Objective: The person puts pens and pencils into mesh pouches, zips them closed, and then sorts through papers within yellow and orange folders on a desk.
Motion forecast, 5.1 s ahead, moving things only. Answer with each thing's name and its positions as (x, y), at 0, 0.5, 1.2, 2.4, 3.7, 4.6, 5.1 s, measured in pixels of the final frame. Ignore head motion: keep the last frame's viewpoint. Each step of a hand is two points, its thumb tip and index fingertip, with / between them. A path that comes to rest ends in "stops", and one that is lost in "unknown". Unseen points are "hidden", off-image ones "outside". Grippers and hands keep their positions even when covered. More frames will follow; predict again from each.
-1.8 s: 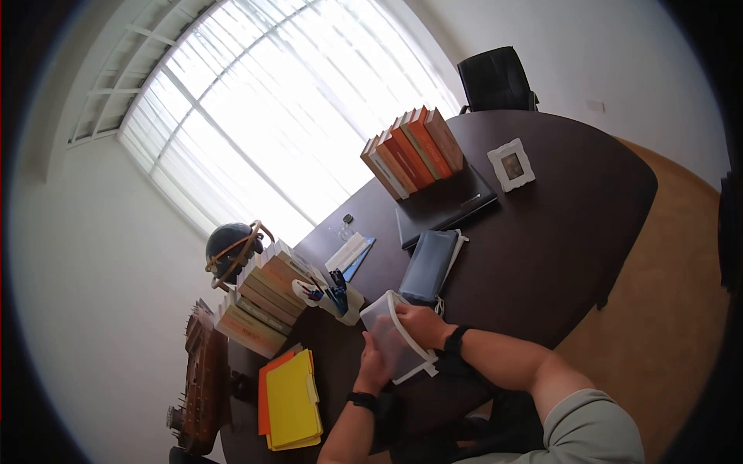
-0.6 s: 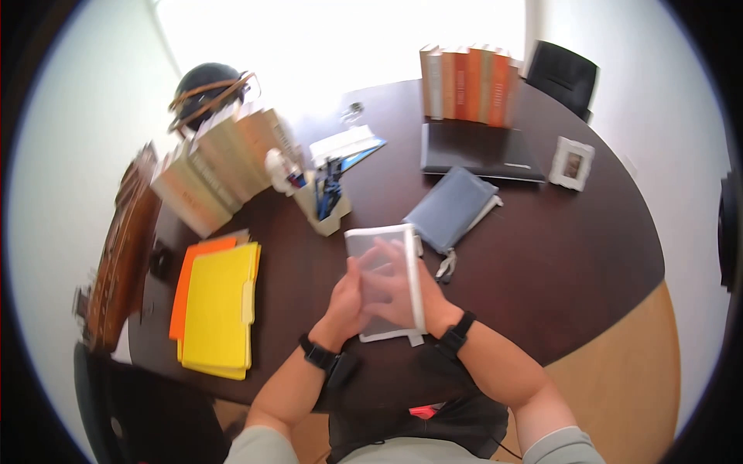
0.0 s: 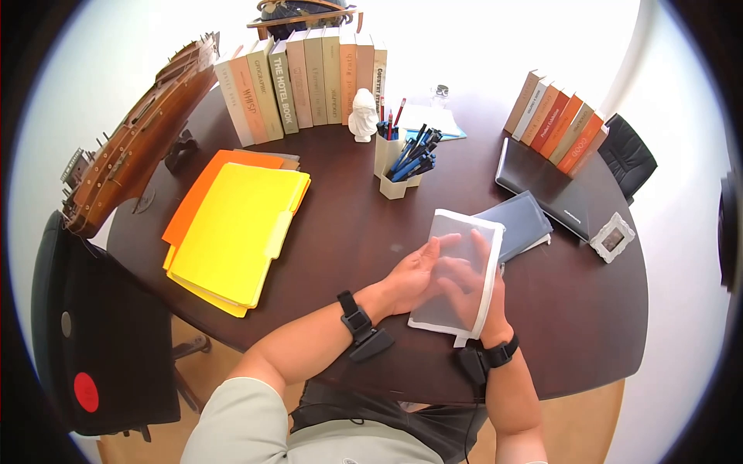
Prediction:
white mesh zipper pouch: (456, 276) (454, 259) (426, 237) (445, 253) (451, 271) stops
left hand: (434, 237)/(459, 240) (420, 225)/(450, 222) (392, 207)/(444, 212) (402, 209)/(448, 212) (414, 219)/(460, 230) stops
right hand: (445, 283)/(447, 262) (475, 264)/(479, 247) (427, 249)/(398, 220) (404, 172)/(424, 169) (382, 156)/(403, 153) (387, 151)/(400, 151) (401, 146)/(412, 148)

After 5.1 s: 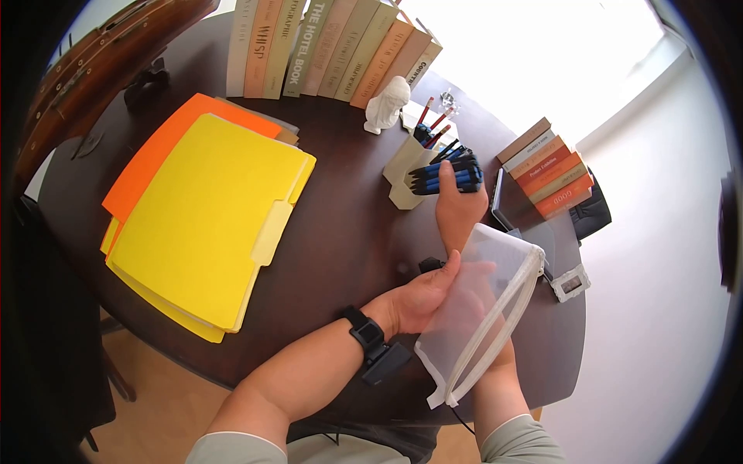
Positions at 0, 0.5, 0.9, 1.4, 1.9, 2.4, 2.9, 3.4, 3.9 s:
white mesh zipper pouch: (479, 311) (475, 312) (468, 289) (457, 284) (456, 287) (464, 294) (461, 295) stops
bunch of blue and black pens: (445, 177) (511, 216) (526, 274) (539, 305) (522, 309) stops
left hand: (453, 250)/(488, 272) (455, 248)/(488, 269) (446, 240)/(472, 247) (436, 243)/(454, 247) (441, 248)/(455, 253) (454, 253)/(469, 262) (452, 257)/(463, 261) (451, 257)/(462, 262) (446, 255)/(459, 261)
right hand: (447, 164)/(452, 167) (533, 207)/(524, 202) (548, 269)/(544, 265) (552, 288)/(541, 284) (524, 298)/(516, 296) (512, 303)/(503, 306) (512, 298)/(503, 302) (509, 296)/(499, 301) (520, 292)/(505, 300)

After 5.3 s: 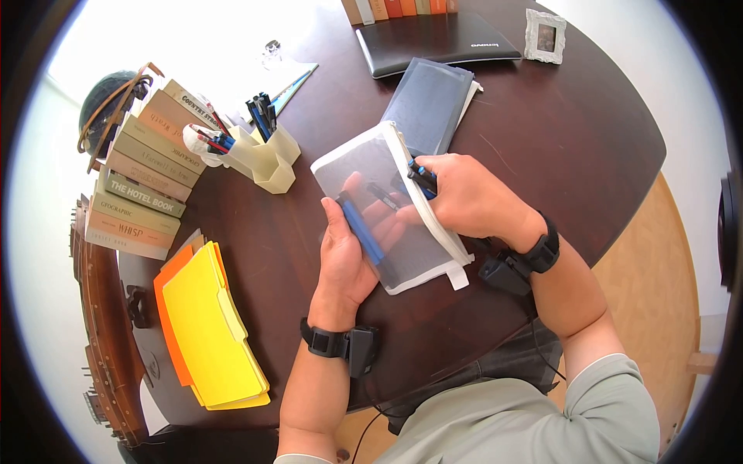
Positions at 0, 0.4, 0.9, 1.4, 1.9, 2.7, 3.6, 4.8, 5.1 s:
bunch of blue and black pens: (428, 188) (431, 175) (428, 177) (430, 177) (428, 185) (450, 171) (448, 167) (452, 177) (454, 171)
right hand: (406, 214)/(414, 193) (403, 185)/(414, 175) (393, 187)/(405, 185) (395, 176)/(406, 187) (395, 200)/(401, 195) (413, 148)/(416, 164) (409, 155)/(421, 174) (409, 138)/(416, 172) (418, 125)/(414, 158)

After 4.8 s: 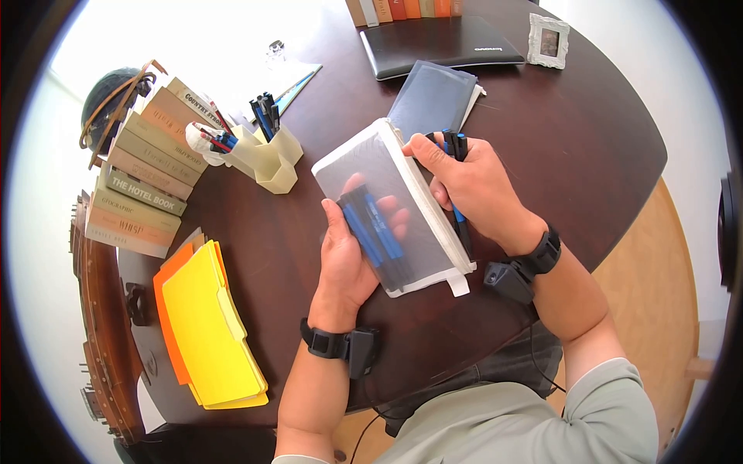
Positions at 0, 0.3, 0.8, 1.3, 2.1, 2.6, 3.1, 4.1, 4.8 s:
bunch of blue and black pens: (455, 180) (458, 174) (372, 234) stops
right hand: (414, 141)/(419, 175) (422, 127)/(418, 160) (466, 95)/(443, 113) (409, 150)/(408, 157) (408, 221)/(412, 211) (399, 210)/(403, 206) (441, 114)/(424, 144) (417, 135)/(419, 178) (406, 158)/(418, 183)

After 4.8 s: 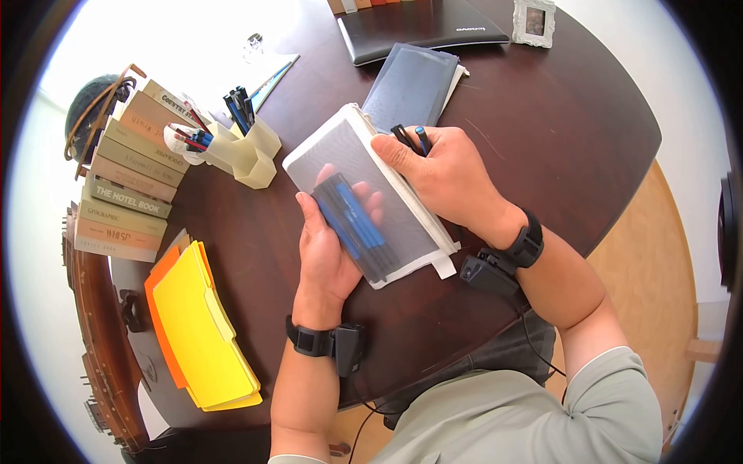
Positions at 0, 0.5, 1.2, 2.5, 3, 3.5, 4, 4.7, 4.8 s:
right hand: (379, 143)/(396, 169) (383, 152)/(398, 176) (368, 203)/(378, 195) (380, 131)/(395, 162) (365, 186)/(370, 173) (413, 123)/(405, 105) (456, 87)/(433, 86) (376, 162)/(359, 141) (373, 174)/(360, 147)

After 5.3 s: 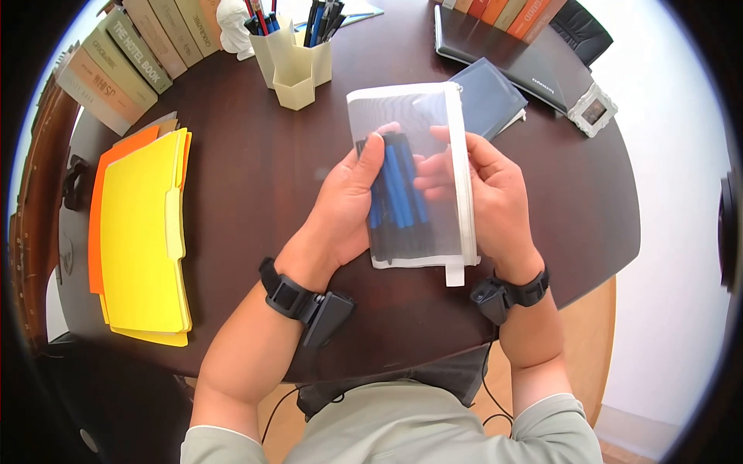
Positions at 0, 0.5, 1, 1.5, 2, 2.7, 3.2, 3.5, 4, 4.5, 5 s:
white mesh zipper pouch: (412, 176) (377, 145) (529, 94) (407, 175) (430, 212) (459, 205) (497, 230) (500, 237) (487, 244) (480, 238) (471, 271)
bunch of blue and black pens: (395, 193) (381, 176) (509, 97) (389, 200) (408, 223) (437, 230) (501, 255) (504, 263) (490, 266) (480, 259) (473, 289)
left hand: (366, 133)/(400, 134) (326, 128)/(354, 120) (367, 136)/(389, 137) (406, 167)/(408, 155) (435, 207)/(436, 192) (449, 216)/(452, 191) (438, 217)/(448, 186) (434, 197)/(447, 178) (432, 187)/(440, 181) (398, 162)/(415, 158) (426, 187)/(440, 184)
right hand: (448, 153)/(432, 132) (422, 187)/(416, 166) (541, 122)/(537, 115) (464, 159)/(452, 126) (504, 136)/(501, 110) (504, 110)/(498, 87) (526, 160)/(510, 122) (497, 177)/(481, 138) (485, 208)/(478, 174) (559, 241)/(557, 221) (502, 274)/(497, 253)

